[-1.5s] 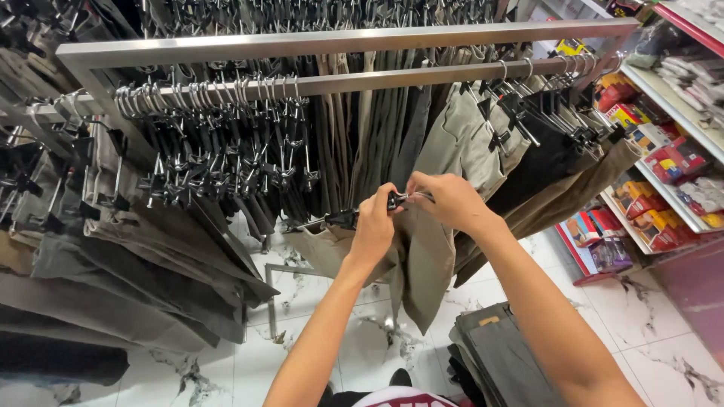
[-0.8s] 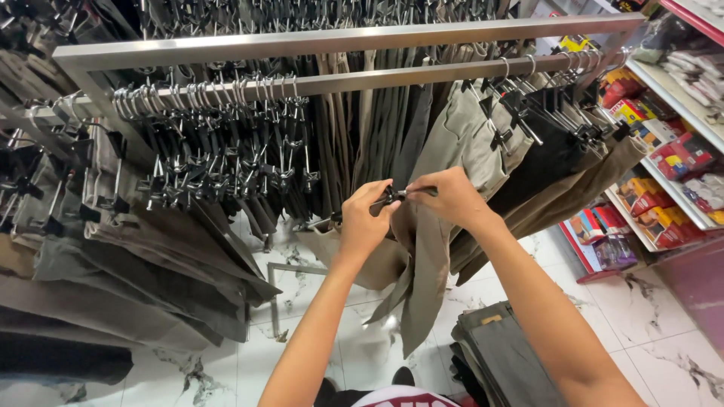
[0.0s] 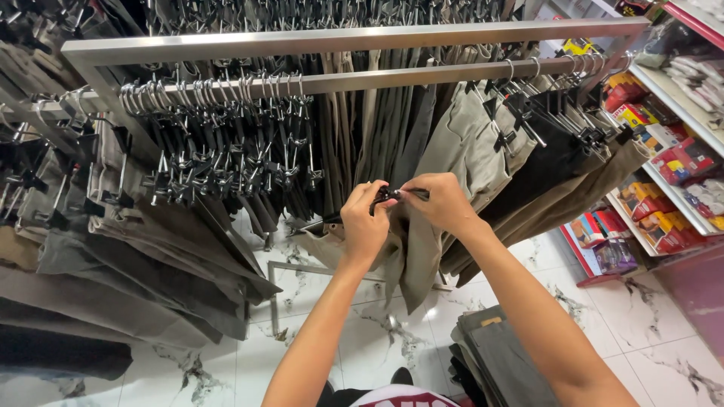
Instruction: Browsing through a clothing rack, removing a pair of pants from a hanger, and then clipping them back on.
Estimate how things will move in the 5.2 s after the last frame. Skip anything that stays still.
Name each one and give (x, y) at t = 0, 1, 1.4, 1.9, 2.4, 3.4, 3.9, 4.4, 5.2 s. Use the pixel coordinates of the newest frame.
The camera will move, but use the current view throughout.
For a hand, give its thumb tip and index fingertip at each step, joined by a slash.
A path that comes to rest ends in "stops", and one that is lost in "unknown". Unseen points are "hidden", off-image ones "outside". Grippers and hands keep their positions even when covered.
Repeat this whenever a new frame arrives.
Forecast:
khaki pants: (402, 249) (401, 252) (401, 246) (400, 251) (401, 253) (398, 248) (397, 248) (391, 243) (382, 244)
left hand: (397, 197)/(388, 186) (394, 192)/(389, 184) (398, 192)/(386, 180) (396, 191)/(388, 182) (398, 189)/(390, 182) (385, 205)/(395, 175) (389, 210)/(382, 181) (389, 192)/(390, 191) (386, 190)/(400, 181)
right hand: (404, 194)/(401, 190) (403, 191)/(403, 187) (402, 187)/(403, 183) (399, 190)/(396, 186) (404, 185)/(397, 184) (397, 200)/(401, 174) (407, 193)/(408, 178) (402, 183)/(406, 169) (405, 174)/(412, 167)

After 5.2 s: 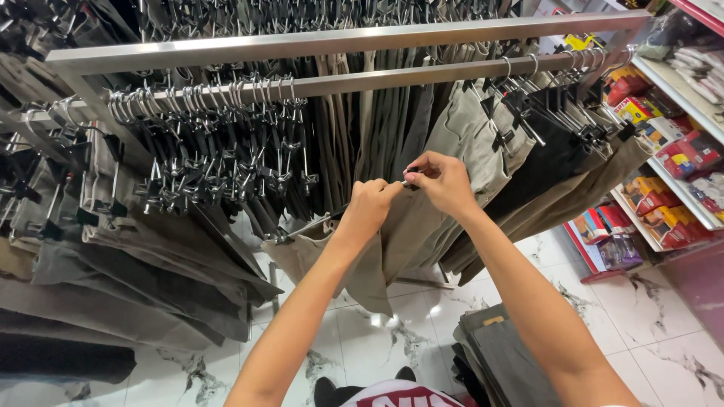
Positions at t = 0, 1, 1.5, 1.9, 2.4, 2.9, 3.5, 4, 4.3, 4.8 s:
khaki pants: (379, 249) (371, 244) (377, 240) (410, 246) (419, 240) (414, 250) (410, 252) (424, 253) (418, 255) (395, 264)
metal and black clip hanger: (345, 210) (339, 189) (343, 199) (366, 198) (365, 196) (368, 196) (359, 197) (379, 202) (392, 228) (392, 217)
left hand: (383, 193)/(397, 184) (377, 183)/(387, 179) (377, 188)/(389, 187) (407, 200)/(391, 167) (406, 184)/(396, 170) (389, 211)/(377, 188) (371, 231)/(368, 229) (354, 231)/(359, 233) (369, 208)/(368, 214) (388, 191)/(381, 195)
right hand: (401, 177)/(408, 170) (402, 179)/(411, 164) (421, 186)/(415, 175) (412, 180)/(411, 177) (416, 178)/(417, 180) (416, 180)/(417, 178) (416, 185)/(413, 184) (449, 185)/(450, 180) (457, 204)/(456, 201) (458, 216)/(458, 211)

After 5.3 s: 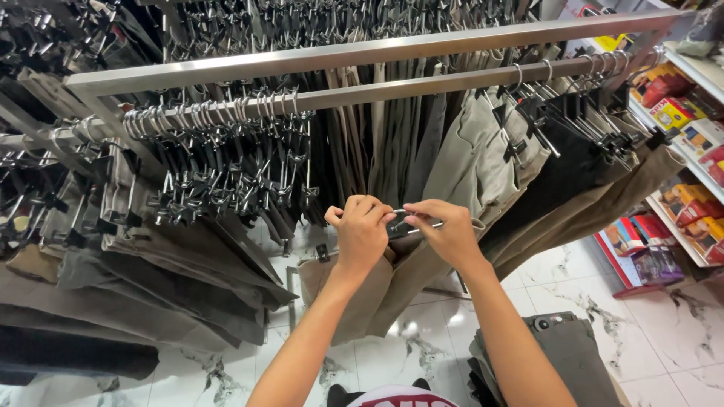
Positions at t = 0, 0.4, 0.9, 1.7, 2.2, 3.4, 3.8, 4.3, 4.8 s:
khaki pants: (394, 277) (389, 278) (398, 279) (404, 283) (391, 274) (383, 288) (375, 281) (414, 252) (408, 266)
metal and black clip hanger: (394, 233) (388, 242) (398, 240) (408, 228) (415, 231) (406, 232) (400, 214) (447, 166) (429, 187)
left hand: (394, 209)/(389, 215) (368, 249)/(344, 228) (334, 263)/(324, 259) (324, 264)/(293, 246) outside outside outside (328, 387)/(330, 381) (366, 356)/(376, 348)
right hand: (406, 218)/(404, 209) (389, 224)/(388, 220) (399, 217)/(399, 213) (412, 191)/(413, 194) (417, 222)/(420, 226) (437, 221)/(419, 227) (437, 205)/(423, 213) (477, 92)/(484, 101) (446, 124)/(441, 137)

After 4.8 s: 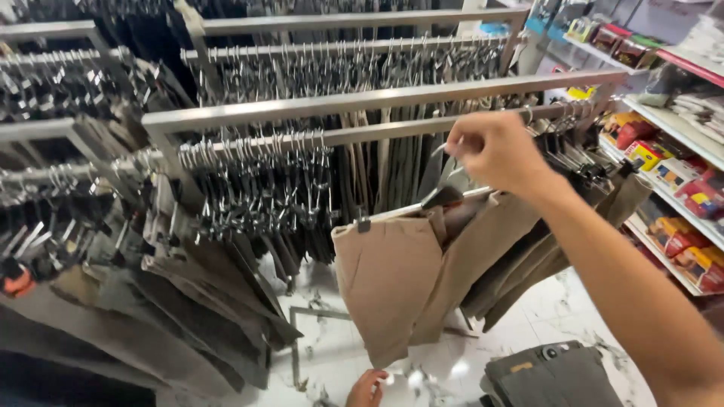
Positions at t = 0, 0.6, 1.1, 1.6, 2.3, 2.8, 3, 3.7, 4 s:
khaki pants: (428, 266) (457, 293) (471, 323) (462, 312) (462, 331) (458, 292) (474, 291) (451, 303) (469, 348)
metal and black clip hanger: (442, 198) (469, 207) (474, 237) (494, 235) (504, 221) (506, 212) (512, 204) (482, 242) (477, 271)
left hand: (379, 382)/(389, 374) (447, 307)/(413, 284) (417, 276)/(378, 260) (411, 307)/(397, 296) (331, 362)/(327, 341) (418, 336)/(395, 309) (445, 339)/(401, 329) (388, 370)/(393, 363) (385, 286)/(391, 274)
right hand: (454, 148)/(451, 158) (486, 150)/(488, 158) (482, 172)/(489, 182) (516, 147)/(519, 161) (520, 139)/(528, 155) (524, 131)/(527, 162) (534, 119)/(539, 155) (491, 182)/(492, 183) (485, 218)/(479, 216)

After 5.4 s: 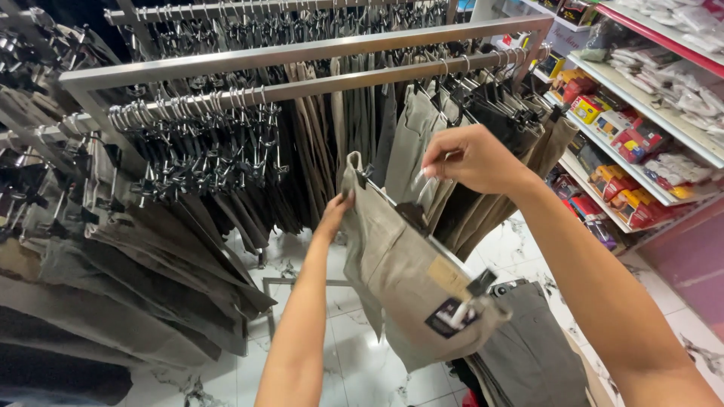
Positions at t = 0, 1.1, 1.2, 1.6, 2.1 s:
khaki pants: (407, 277) (371, 244) (367, 245) (348, 228) (340, 163)
metal and black clip hanger: (412, 216) (383, 195) (379, 193) (357, 173) (344, 108)
left hand: (362, 190)/(359, 187) (407, 320)/(406, 310) (401, 316)/(402, 307) (383, 283)/(380, 272) (367, 208)/(362, 207)
right hand: (423, 172)/(423, 167) (394, 147)/(398, 163) (389, 145)/(392, 162) (360, 134)/(365, 147) (348, 66)/(355, 80)

